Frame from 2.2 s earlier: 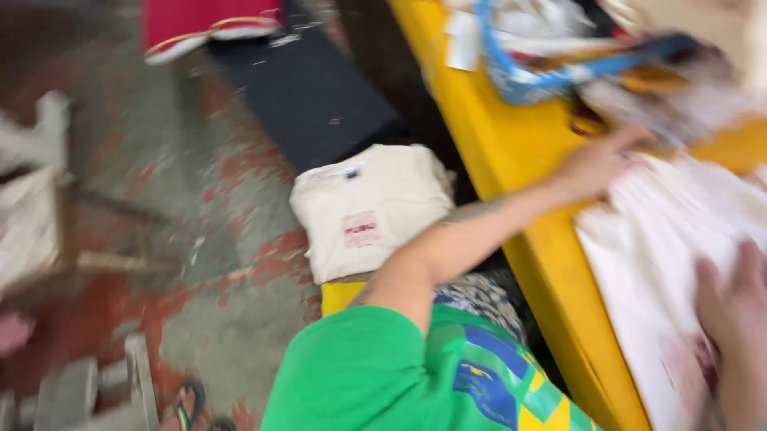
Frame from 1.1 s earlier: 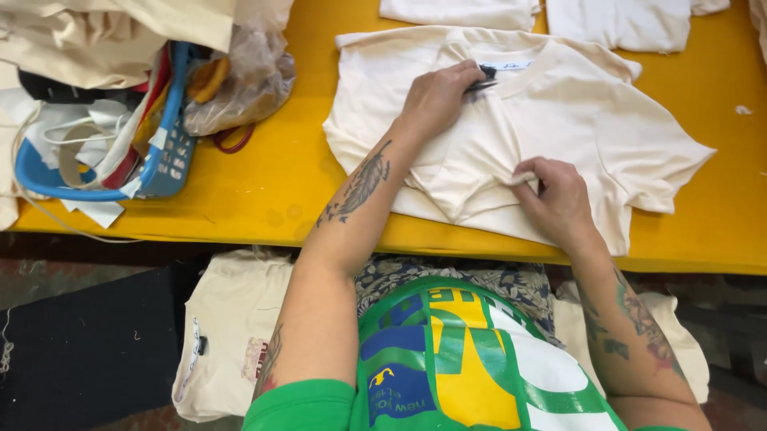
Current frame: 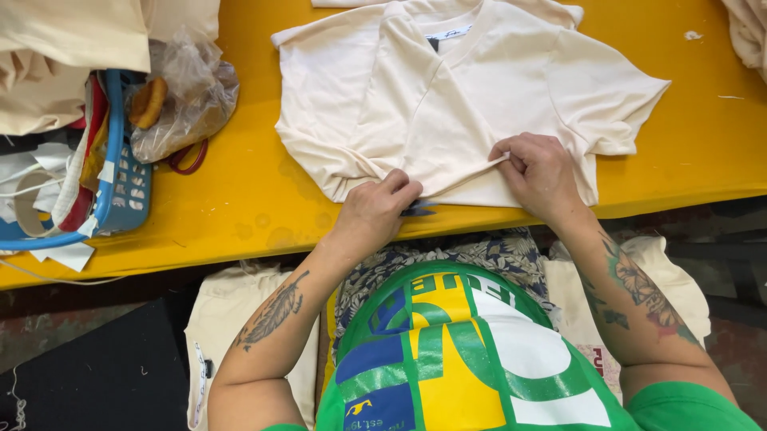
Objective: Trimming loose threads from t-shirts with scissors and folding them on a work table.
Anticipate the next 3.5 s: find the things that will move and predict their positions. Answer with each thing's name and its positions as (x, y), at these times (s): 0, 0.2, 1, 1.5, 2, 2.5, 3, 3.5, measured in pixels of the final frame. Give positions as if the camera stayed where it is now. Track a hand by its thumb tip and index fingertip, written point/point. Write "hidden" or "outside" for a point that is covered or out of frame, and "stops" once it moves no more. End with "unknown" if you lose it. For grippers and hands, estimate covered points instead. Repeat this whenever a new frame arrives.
cream FUBU t-shirt: (449, 108) (452, 108) (445, 113) (435, 117) (445, 116) (447, 113) (445, 109) (432, 117)
black thread snips: (415, 208) (414, 221) (198, 188) (373, 43) (438, 41) (428, 36) (440, 72) (372, 28)
left hand: (398, 206)/(416, 194) (401, 214)/(427, 195) (226, 157)/(214, 144) (386, 48)/(381, 22) (448, 44)/(455, 27) (438, 34)/(443, 14) (457, 66)/(456, 50) (386, 43)/(368, 20)
right hand: (500, 159)/(497, 155) (499, 167)/(503, 166) (564, 60)/(569, 48) (494, 27)/(499, 22) (486, 36)/(488, 29) (490, 57)/(472, 20) (492, 41)/outside (478, 58)/(467, 17)

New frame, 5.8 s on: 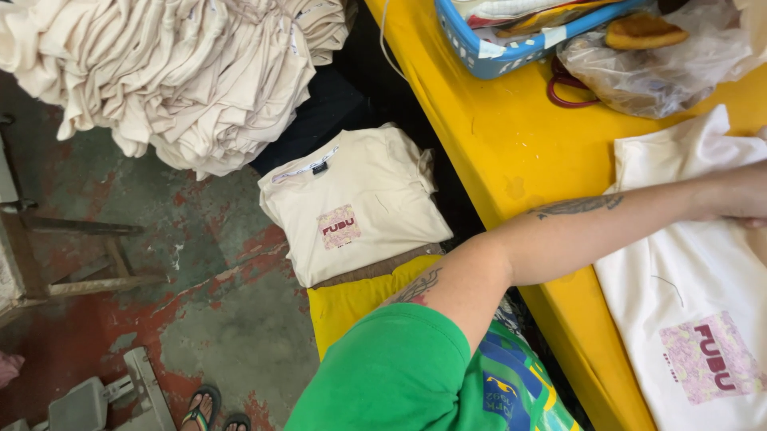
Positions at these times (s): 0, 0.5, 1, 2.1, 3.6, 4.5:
cream FUBU t-shirt: (689, 281) (747, 328) outside outside outside outside
black thread snips: hidden outside outside (685, 167) hidden outside
left hand: outside outside outside (696, 187)/(708, 149) outside outside
right hand: outside/(762, 237) outside outside outside unknown

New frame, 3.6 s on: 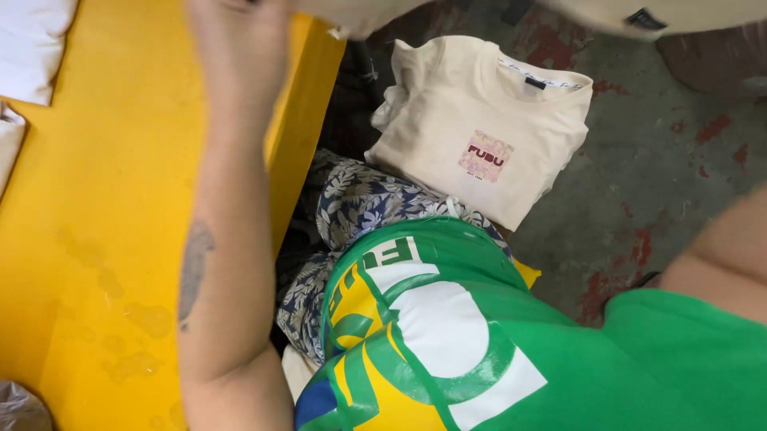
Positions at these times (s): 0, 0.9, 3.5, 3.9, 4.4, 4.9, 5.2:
cream FUBU t-shirt: (599, 14) (485, 104) (323, 197) stops
cream FUBU t-shirt with hem patch: hidden hidden (118, 184) (110, 205) (93, 211) (120, 159) (92, 194)
black thread snips: hidden (337, 164) outside (66, 380) outside (70, 427) outside
left hand: outside (346, 167)/(345, 160) outside (31, 378)/(12, 385) (40, 423)/(39, 416) (97, 395)/(81, 395) outside

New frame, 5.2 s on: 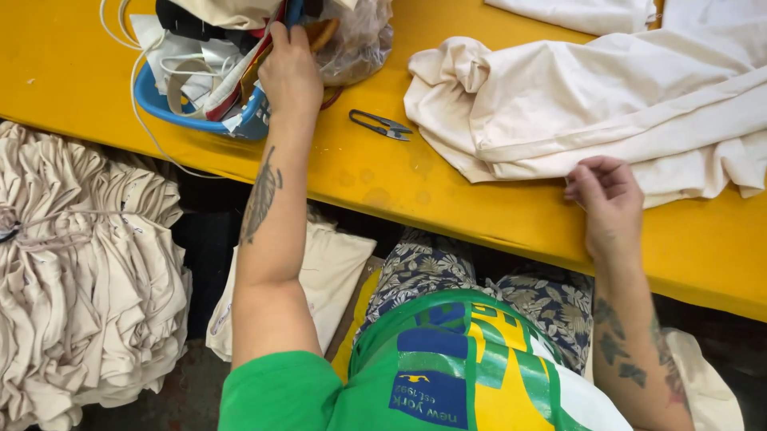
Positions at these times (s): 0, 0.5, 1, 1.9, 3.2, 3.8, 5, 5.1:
golden-brown pastry: (321, 34) (338, 42) hidden hidden (565, 365) (332, 45) (317, 49) (317, 49)
left hand: (304, 54)/(301, 40) (323, 65)/(322, 52) (507, 392)/(504, 387) (487, 393)/(446, 405) (527, 351)/(570, 350) (336, 53)/(326, 42) (398, 249)/(384, 243) (407, 249)/(393, 246)
right hand: (580, 170)/(587, 164) (565, 178)/(567, 175) (566, 180)/(566, 178) (561, 179)/(564, 176) (561, 178)/(561, 176) (556, 176)/(558, 172) (554, 178)/(553, 176) (554, 182)/(552, 179)

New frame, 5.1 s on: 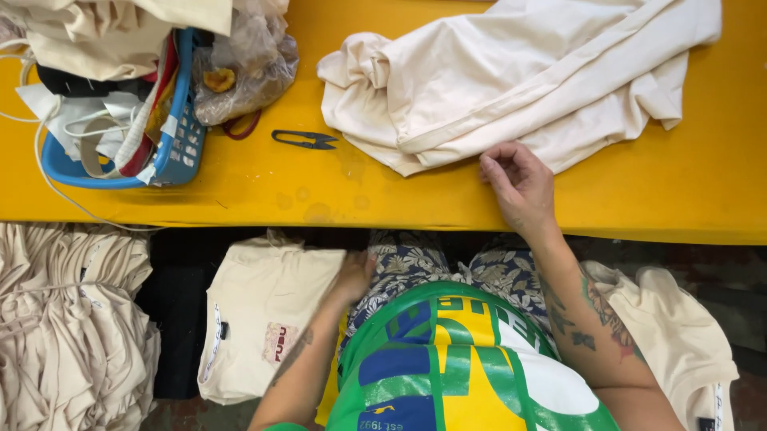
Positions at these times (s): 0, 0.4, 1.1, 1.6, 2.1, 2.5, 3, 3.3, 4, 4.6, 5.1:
cream FUBU t-shirt with hem patch: (518, 81) (517, 81) (507, 82) (509, 83) (512, 82) (510, 86) (512, 83) (510, 86) (498, 93) (491, 121) (498, 117)
black thread snips: (306, 140) (306, 140) (319, 140) (344, 130) (385, 151) (380, 163) (383, 174) (407, 203) (296, 183) (282, 191) (311, 201)
left hand: (375, 252)/(364, 252) (384, 271)/(371, 259) (313, 153)/(317, 123) (370, 141)/(363, 112) (418, 152)/(401, 139) (401, 148)/(402, 141) (411, 175)/(405, 168) (434, 213)/(419, 196) (325, 186)/(314, 183) (309, 180)/(308, 177) (339, 197)/(332, 188)
right hand: (486, 159)/(485, 157) (432, 174)/(426, 150) (440, 126)/(430, 124) (455, 144)/(448, 131) (499, 139)/(498, 130) (451, 154)/(451, 145) (437, 158)/(437, 149) (442, 147)/(438, 146) (618, 56)/(602, 51) (725, 126)/(683, 140) (637, 176)/(657, 146)

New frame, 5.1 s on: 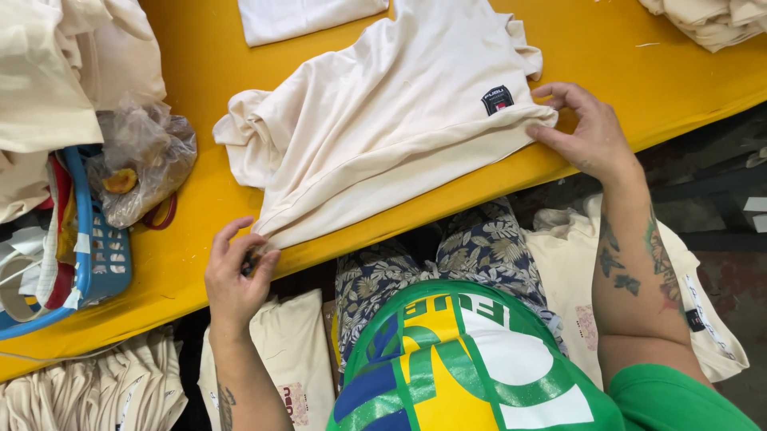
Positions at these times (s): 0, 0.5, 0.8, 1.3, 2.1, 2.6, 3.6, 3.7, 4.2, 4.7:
cream FUBU t-shirt with hem patch: (395, 120) (399, 120) (388, 124) (377, 125) (402, 107) (416, 21) (393, 113) (391, 111) (393, 114) (399, 105)
black thread snips: (249, 262) (260, 267) (260, 286) (294, 283) (173, 216) stops
left hand: (273, 249)/(264, 242) (274, 254)/(261, 245) (281, 271)/(263, 269) (317, 275)/(293, 241) (205, 144)/(177, 140) (152, 127)/(137, 115) (361, 226)/(360, 186) (346, 244)/(359, 220) (300, 175)/(306, 161) (282, 137)/(267, 135)
right hand: (530, 128)/(535, 96) (573, 118)/(572, 122) (541, 141)/(558, 99) (444, 227)/(411, 184) (590, 5)/outside outside (427, 244)/(401, 198) (441, 257)/(421, 230) (377, 226)/(356, 184) (600, 75)/(607, 72)

